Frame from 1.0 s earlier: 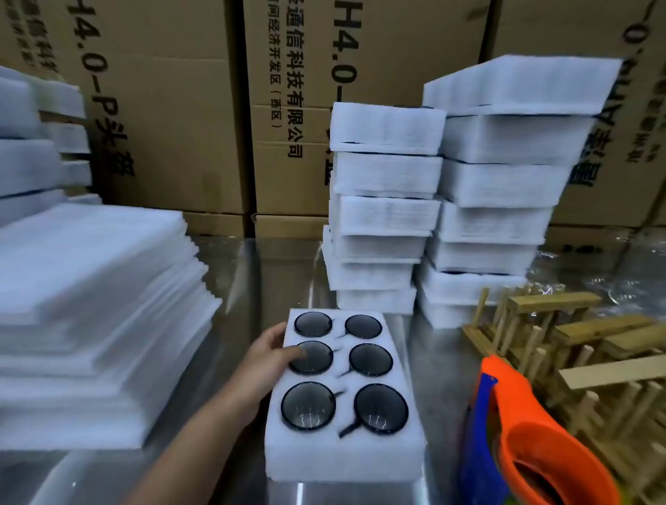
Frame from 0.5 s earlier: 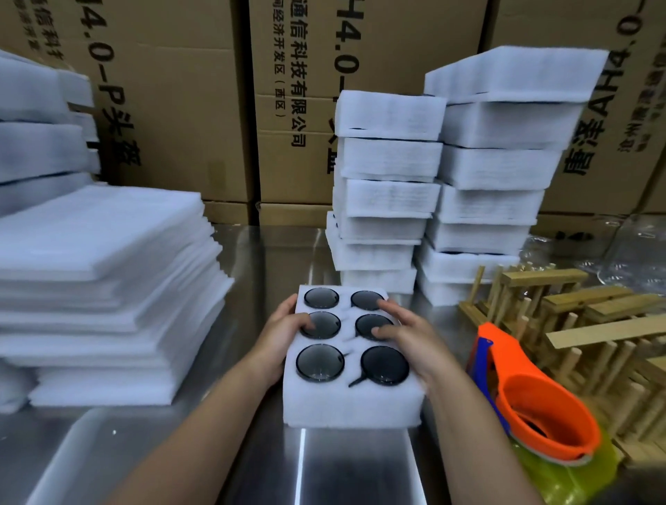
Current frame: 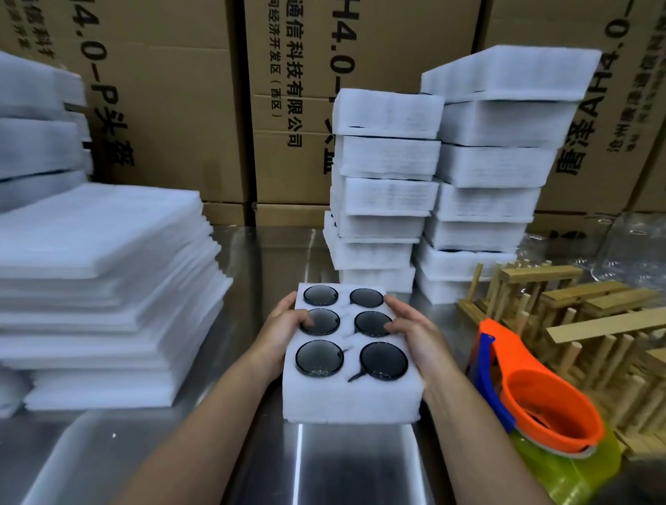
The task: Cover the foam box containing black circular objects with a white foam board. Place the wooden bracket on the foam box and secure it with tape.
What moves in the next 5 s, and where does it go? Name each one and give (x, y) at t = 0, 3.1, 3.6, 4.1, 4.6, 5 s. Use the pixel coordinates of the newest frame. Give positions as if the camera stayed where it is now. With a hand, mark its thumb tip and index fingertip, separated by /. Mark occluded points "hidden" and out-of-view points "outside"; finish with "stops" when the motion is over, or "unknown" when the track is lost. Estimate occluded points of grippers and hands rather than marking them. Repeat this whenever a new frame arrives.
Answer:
white foam box with six black cups: (351, 356) hidden (349, 396) (346, 396) (373, 387) (373, 387)
thin white foam board: (94, 224) (203, 172) (346, 330) (342, 331) (350, 335) (360, 326)
right hand: (383, 330)/(379, 296) (288, 225)/(284, 206) (410, 388)/(401, 367) (399, 405)/(388, 368) (391, 385)/(394, 367) (387, 355)/(386, 335)

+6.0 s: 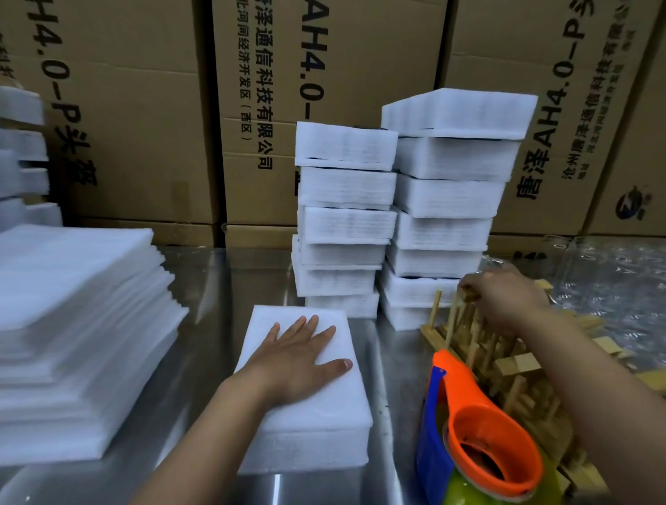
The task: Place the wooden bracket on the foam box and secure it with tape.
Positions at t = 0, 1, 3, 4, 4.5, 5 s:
three-peg wooden bracket: (505, 302) (335, 346) (321, 351) stops
blue and orange tape dispenser: (482, 437) (482, 437) (469, 432) (344, 310) (346, 310) (350, 313)
left hand: (345, 359)/(334, 321) (292, 337)/(288, 296) (269, 327)/(277, 331) (270, 287)/(291, 287) (271, 288)/(289, 294) (257, 304)/(270, 305)
right hand: (490, 295)/(459, 281) (355, 389)/(339, 363) (402, 497)/(360, 457) (392, 309)/(399, 314) (381, 372)/(399, 304) (368, 347)/(400, 299)

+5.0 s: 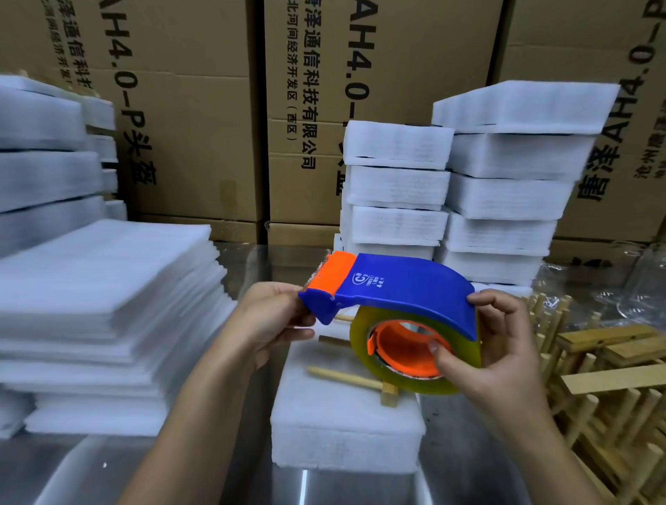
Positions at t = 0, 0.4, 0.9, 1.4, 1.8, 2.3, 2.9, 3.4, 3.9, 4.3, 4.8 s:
white foam box with six black cups: (347, 446) (347, 446) (347, 446) (347, 446) (347, 446) (348, 442) (274, 439) (281, 447) stops
thin white foam board: (343, 390) (343, 390) (343, 390) (343, 390) (343, 390) (352, 365) (289, 363) (285, 372) stops
three-peg wooden bracket: (359, 377) (359, 377) (359, 377) (359, 377) (359, 377) (359, 377) (317, 350) (314, 355) stops
blue and orange tape dispenser: (401, 315) (447, 297) (490, 305) (480, 335) (480, 343) (481, 348) (416, 357) (400, 363) (477, 363) (432, 377) (419, 384)
left hand: (307, 301)/(320, 302) (279, 257)/(284, 274) (252, 310)/(240, 333) (273, 371)/(272, 379) (285, 380)/(275, 375) (311, 320)/(315, 350) (274, 356)/(275, 366) (309, 330)/(295, 306) (310, 330)/(287, 306) (310, 331)/(291, 308) (315, 330)/(289, 305)
right hand: (422, 352)/(464, 304) (481, 342)/(500, 257) (528, 327)/(509, 252) (513, 359)/(485, 289) (509, 364)/(487, 296) (508, 362)/(488, 295) (442, 377)/(430, 305) (428, 389)/(421, 316) (515, 381)/(494, 309) (463, 380)/(433, 326) (442, 392)/(411, 339)

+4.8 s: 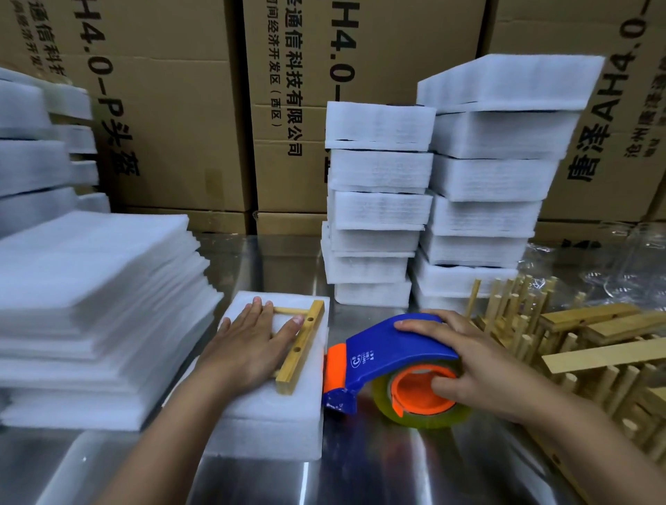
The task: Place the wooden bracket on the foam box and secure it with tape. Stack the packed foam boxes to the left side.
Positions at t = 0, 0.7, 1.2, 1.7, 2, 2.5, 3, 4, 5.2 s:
white foam box with six black cups: (265, 435) (265, 435) (265, 435) (265, 435) (265, 435) (244, 423) (262, 406) (249, 284) (222, 270)
thin white foam board: (268, 361) (268, 361) (268, 361) (268, 361) (268, 361) (260, 354) (275, 337) (255, 256) (216, 241)
three-peg wooden bracket: (297, 343) (297, 343) (297, 343) (297, 343) (297, 343) (283, 339) (295, 322) (262, 249) (219, 236)
blue and orange tape dispenser: (403, 368) (399, 376) (430, 376) (446, 403) (443, 406) (458, 396) stops
left hand: (297, 318)/(272, 294) (299, 319)/(270, 294) (300, 321)/(272, 295) (298, 321)/(271, 295) (299, 321)/(270, 295) (250, 320)/(219, 300) (235, 342)/(252, 339) (266, 297)/(222, 287) (278, 342)/(287, 338)
right hand: (423, 375)/(390, 324) (411, 361)/(374, 324) (451, 454)/(430, 354) (456, 486)/(421, 427) (407, 438)/(372, 395) (248, 439)/(289, 352) (288, 428)/(307, 337) (273, 294)/(293, 270) (378, 128)/(370, 82)

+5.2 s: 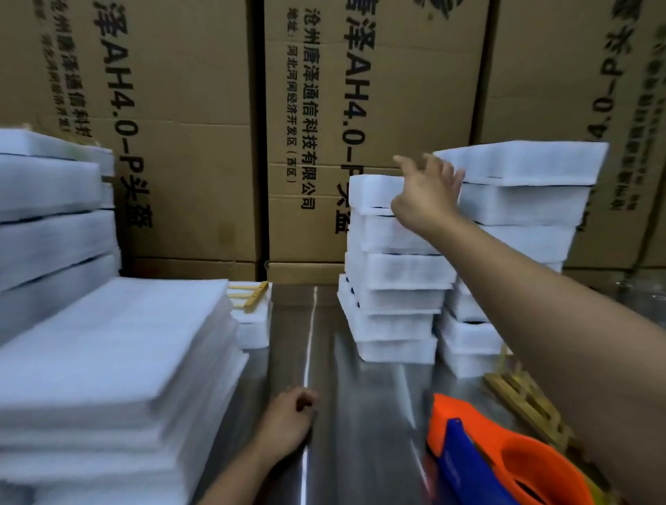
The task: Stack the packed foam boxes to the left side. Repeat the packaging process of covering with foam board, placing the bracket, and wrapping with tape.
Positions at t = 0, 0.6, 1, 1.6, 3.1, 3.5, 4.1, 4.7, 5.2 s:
white foam box with six black cups: (387, 195) (393, 195) (358, 185) (363, 428) hidden hidden outside outside outside
thin white foam board: (104, 335) (104, 335) (104, 335) (104, 335) (104, 335) (137, 308) (363, 443) (352, 446) (351, 457)
left hand: (310, 410)/(321, 406) (299, 408)/(314, 408) (297, 407)/(310, 406) (280, 380)/(292, 390) unknown
right hand: (411, 199)/(401, 159) (426, 202)/(400, 173) (400, 210)/(373, 168) (350, 471)/(385, 465) (182, 387)/(163, 311) (220, 349)/(200, 323) outside/(415, 488) outside/(408, 504) outside

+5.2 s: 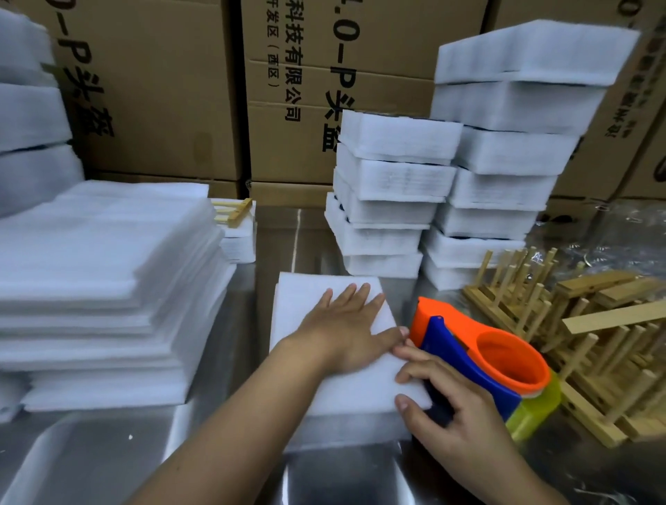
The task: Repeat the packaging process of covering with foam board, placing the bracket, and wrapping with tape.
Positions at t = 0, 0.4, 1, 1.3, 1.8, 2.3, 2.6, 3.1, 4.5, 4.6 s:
blue and orange tape dispenser: (487, 362) (487, 362) (487, 362) (487, 362) (487, 362) (487, 362) (487, 362) (487, 362) (423, 276) (422, 276)
three-peg wooden bracket: (570, 377) (570, 377) (565, 368) (521, 300) (404, 313) (375, 317) (375, 318) (364, 329) (379, 355) (379, 355)
left hand: (401, 328)/(381, 288) (396, 326)/(383, 288) (396, 326)/(384, 288) (392, 325)/(383, 288) (386, 323)/(377, 281) (381, 322)/(371, 285) (336, 310)/(323, 271) (294, 298)/(286, 287) (326, 260)/(349, 270) (329, 263)/(348, 269)
right hand: (393, 402)/(393, 391) (513, 305)/(511, 289) (566, 331)/(551, 313) (521, 255)/(514, 233) (394, 238)/(386, 233) (373, 314)/(376, 287) (385, 328)/(382, 288) (373, 301)/(365, 274) (498, 281)/(500, 272) (484, 312)/(490, 266)

